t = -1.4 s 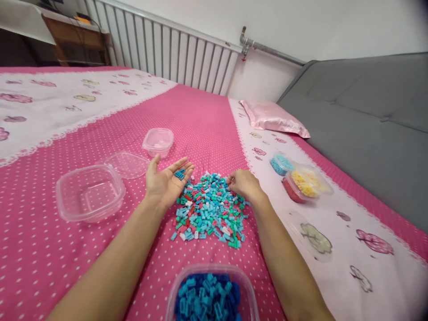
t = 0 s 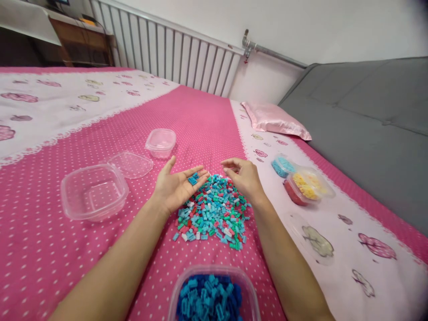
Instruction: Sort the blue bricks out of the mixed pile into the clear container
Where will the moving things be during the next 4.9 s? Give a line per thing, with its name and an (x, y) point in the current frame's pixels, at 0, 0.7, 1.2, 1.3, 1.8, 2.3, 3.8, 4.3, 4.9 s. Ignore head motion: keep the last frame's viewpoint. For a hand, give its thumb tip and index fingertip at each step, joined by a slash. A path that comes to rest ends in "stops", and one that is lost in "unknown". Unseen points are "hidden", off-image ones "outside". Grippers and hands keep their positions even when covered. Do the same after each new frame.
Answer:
left hand: (179, 158)/(202, 166) (172, 157)/(194, 161) (172, 157)/(195, 162) (173, 157)/(196, 163) (185, 159)/(210, 169) (179, 158)/(202, 167) (179, 157)/(203, 166) (184, 160)/(209, 170) (174, 157)/(197, 163)
right hand: (225, 169)/(220, 164) (231, 184)/(226, 183) (229, 183)/(227, 179) (227, 178)/(225, 173) (212, 175)/(207, 165) (228, 182)/(220, 181) (224, 177)/(222, 173) (212, 172)/(210, 164) (216, 180)/(211, 175)

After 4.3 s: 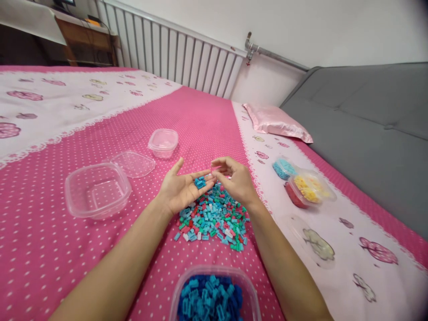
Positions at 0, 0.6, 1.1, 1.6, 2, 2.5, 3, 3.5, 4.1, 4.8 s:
handful of blue bricks: (199, 182) (191, 178) (191, 177) (191, 178) (191, 178) (191, 178) (191, 178) (191, 178) (203, 184) (190, 178)
left hand: (186, 160)/(211, 171) (176, 157)/(199, 164) (177, 158)/(199, 163) (177, 158)/(199, 163) (177, 158)/(200, 165) (177, 158)/(200, 164) (176, 158)/(200, 164) (176, 158)/(199, 163) (191, 163)/(214, 170) (178, 160)/(198, 163)
right hand: (215, 173)/(212, 164) (217, 181)/(213, 175) (222, 179)/(220, 178) (219, 181)/(215, 178) (219, 181)/(215, 177) (219, 181)/(218, 179) (221, 179)/(216, 175) (220, 182)/(218, 179) (212, 172)/(210, 164) (217, 188)/(215, 185)

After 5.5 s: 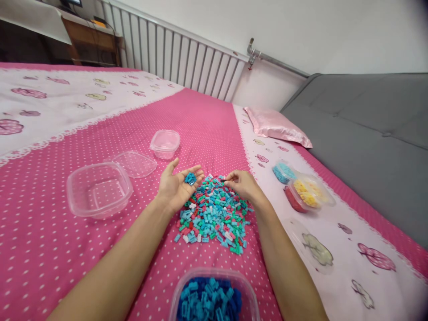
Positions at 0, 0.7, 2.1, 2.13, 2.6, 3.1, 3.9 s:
right hand: (225, 183)/(226, 182) (219, 188)/(216, 184) (243, 196)/(238, 191) (243, 195)/(238, 190) (237, 196)/(236, 194) (224, 181)/(222, 176) (251, 195)/(247, 187)

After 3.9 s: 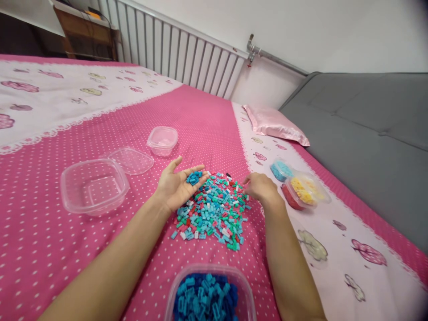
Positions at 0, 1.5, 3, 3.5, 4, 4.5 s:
handful of blue bricks: (194, 178) (194, 177) (203, 183) (189, 178) (151, 227) outside
left hand: (183, 159)/(203, 166) (183, 159)/(203, 166) (198, 169)/(213, 172) (190, 173)/(198, 164) (140, 210)/(162, 202) (238, 310)/(256, 307)
right hand: (248, 192)/(244, 185) (235, 186)/(231, 184) (220, 170)/(215, 163) (246, 177)/(243, 170) (268, 236)/(265, 228) (271, 235)/(265, 229)

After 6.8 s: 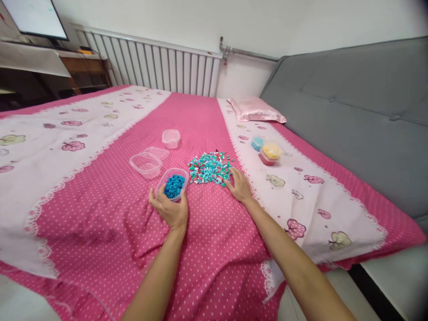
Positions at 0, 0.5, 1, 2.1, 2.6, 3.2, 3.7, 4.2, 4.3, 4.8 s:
left hand: (181, 191)/(164, 184) (182, 191)/(165, 183) (185, 191)/(169, 179) (228, 187)/(222, 176) (224, 179)/(223, 176) (214, 177)/(221, 176) stops
right hand: (225, 180)/(229, 169) (197, 186)/(196, 172) (220, 170)/(218, 165) (235, 162)/(232, 159) (237, 158)/(237, 157) (223, 169)/(218, 168) (234, 174)/(234, 172) (230, 166)/(228, 166) (226, 166)/(224, 167) (236, 161)/(232, 160)

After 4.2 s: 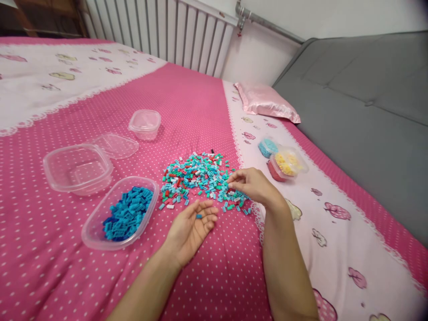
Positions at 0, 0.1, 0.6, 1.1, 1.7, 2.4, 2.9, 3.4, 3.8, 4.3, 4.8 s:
right hand: (229, 186)/(226, 185) (224, 190)/(221, 190) (239, 177)/(233, 174) (226, 179)/(223, 176) (240, 177)/(238, 176) (236, 171)/(231, 168) (230, 181)/(227, 177) (239, 174)/(236, 175) (236, 174)/(234, 177) (230, 175)/(227, 179) (226, 176)/(220, 174)

